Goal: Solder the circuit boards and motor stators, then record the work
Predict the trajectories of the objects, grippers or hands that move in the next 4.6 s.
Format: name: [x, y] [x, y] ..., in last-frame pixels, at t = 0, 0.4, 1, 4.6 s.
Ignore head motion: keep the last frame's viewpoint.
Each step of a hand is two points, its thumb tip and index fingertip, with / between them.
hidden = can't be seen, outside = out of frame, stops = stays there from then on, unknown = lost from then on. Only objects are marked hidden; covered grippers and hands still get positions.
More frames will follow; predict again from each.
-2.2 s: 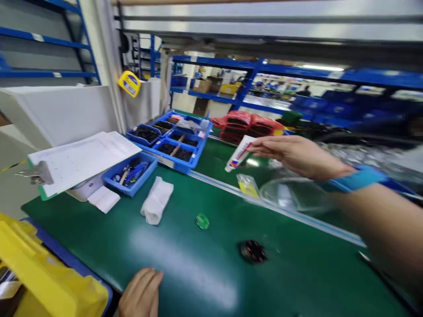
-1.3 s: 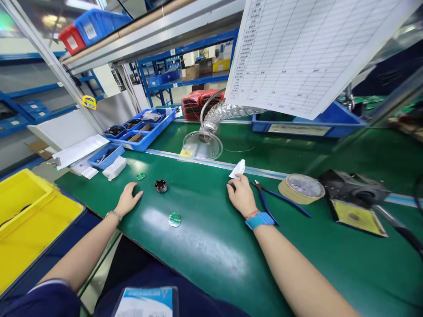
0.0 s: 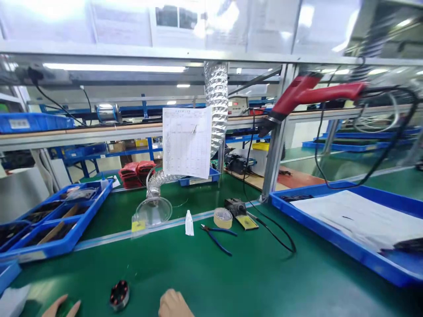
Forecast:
round green circuit board: hidden hidden [179, 248] [164, 312]

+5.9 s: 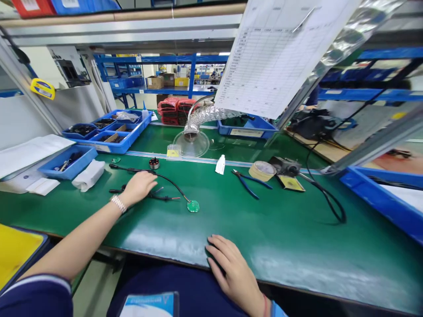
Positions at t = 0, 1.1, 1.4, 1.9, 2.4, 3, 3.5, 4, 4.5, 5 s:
round green circuit board: [193, 206] [191, 224] [189, 225] [192, 222] [194, 227] [193, 229] [198, 232] stops
soldering iron: [311, 181] [318, 196] [354, 207] [331, 204] [219, 218] [209, 221] [211, 225] [218, 217] [220, 221] [235, 228]
short black connector cable: [118, 190] [118, 190] [118, 190] [156, 214] [152, 221] [148, 223] [151, 224] [153, 224] [148, 225] [154, 225]
bundled black cable with red lead: [149, 195] [136, 189] stops
left hand: [156, 183]/[157, 178] [192, 223]/[193, 214] [184, 190]/[181, 191] [194, 228]/[194, 216] [188, 220]/[189, 223] [186, 225]/[187, 227] [188, 226]/[191, 228] [193, 228]/[194, 232] [188, 224]/[187, 228] [193, 228]/[192, 231]
right hand: [212, 261]/[205, 251] [297, 185]/[306, 183] [333, 194]/[330, 195] [307, 197]/[304, 192] [197, 236]/[198, 215] [200, 236]/[191, 222] [198, 236]/[196, 222] [200, 229]/[201, 216] [200, 239]/[201, 221] [221, 237]/[217, 227]

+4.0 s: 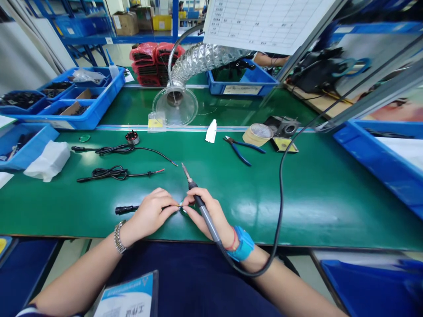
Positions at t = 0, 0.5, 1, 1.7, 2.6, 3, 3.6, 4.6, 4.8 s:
soldering iron: [202, 209] [205, 209] [225, 215] [224, 218] [224, 221] [224, 221] [201, 207] [204, 210] [224, 218]
short black connector cable: hidden [149, 197] [157, 192] [163, 188] [162, 185] [163, 184] [163, 186] [166, 192] [157, 192]
right hand: [186, 207]/[187, 195] [187, 215]/[187, 199] [209, 213]/[204, 204] [211, 218]/[206, 217] [211, 221]/[205, 218] [213, 221]/[207, 218] [187, 214]/[185, 197] [188, 214]/[186, 197] [210, 213]/[205, 203]

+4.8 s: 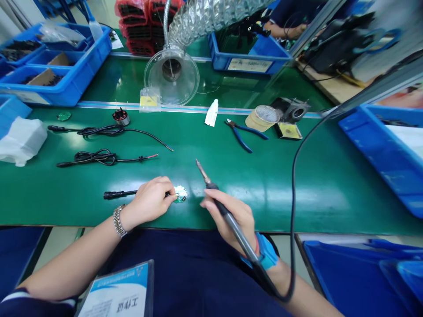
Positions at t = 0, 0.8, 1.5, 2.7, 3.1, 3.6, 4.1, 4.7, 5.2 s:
soldering iron: [227, 217] [219, 246] [221, 248] [200, 206] [236, 248] [231, 244] [236, 247] [256, 214] [288, 148]
left hand: [174, 195]/[174, 200] [174, 194]/[174, 200] [174, 194]/[174, 201] [175, 197]/[174, 202] [176, 198]/[173, 201] [176, 198]/[173, 201] [176, 198]/[173, 202] [173, 199]/[171, 204] [151, 163]/[152, 160]
right hand: [207, 202]/[201, 192] [198, 225]/[187, 218] [199, 226]/[188, 220] [187, 202]/[182, 188] [212, 231]/[202, 222] [206, 227]/[196, 219] [210, 229]/[200, 222] [232, 197]/[225, 188] [270, 133]/[272, 122]

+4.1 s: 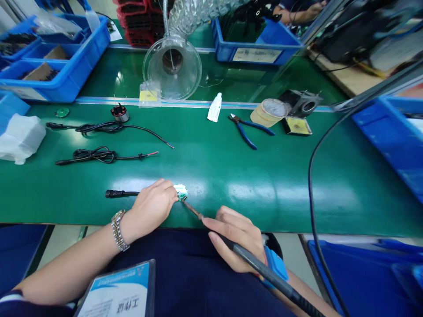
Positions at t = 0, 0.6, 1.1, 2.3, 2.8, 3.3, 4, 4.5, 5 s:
soldering iron: [239, 250] [262, 216] [298, 145] [208, 195] [208, 212] [239, 211] stops
short black connector cable: [133, 194] [129, 195] [126, 199] stops
bundled black cable with red lead: [96, 155] [96, 155] [93, 155] [120, 166] [124, 170] stops
left hand: [176, 197]/[173, 200] [174, 198]/[171, 203] [151, 160]/[152, 158] [178, 185]/[176, 190] [181, 193]/[179, 197] stops
right hand: [212, 230]/[201, 223] [236, 197]/[229, 188] [278, 128]/[280, 116] [191, 190]/[189, 179] [195, 205]/[189, 197] [215, 201]/[211, 191] [218, 204]/[210, 202] stops

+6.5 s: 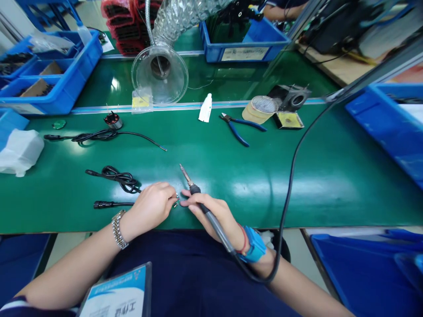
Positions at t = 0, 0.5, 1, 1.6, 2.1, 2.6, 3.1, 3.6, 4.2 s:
round green circuit board: [174, 203] [174, 203] [174, 203] [174, 203] [174, 203] [175, 200] [171, 200] [162, 181] [163, 178]
soldering iron: [208, 214] [235, 212] [232, 212] [233, 212] [238, 212] [299, 136] [365, 116] [345, 95] hidden
bundled black cable with red lead: [121, 178] [119, 177] [118, 177] [119, 177] [118, 178] [119, 179] [119, 179] [107, 174] [107, 173]
left hand: [175, 198]/[174, 202] [174, 197]/[172, 203] [174, 197]/[172, 203] [173, 196]/[171, 202] [173, 196]/[171, 202] [173, 196]/[172, 203] [169, 200]/[172, 195] [159, 182]/[158, 184] [70, 144]/[65, 139]
right hand: [192, 208]/[185, 204] [213, 208]/[205, 208] [211, 210]/[202, 209] [212, 209]/[202, 208] [216, 208]/[208, 206] [273, 122]/[273, 114] [325, 108]/[329, 105] unknown

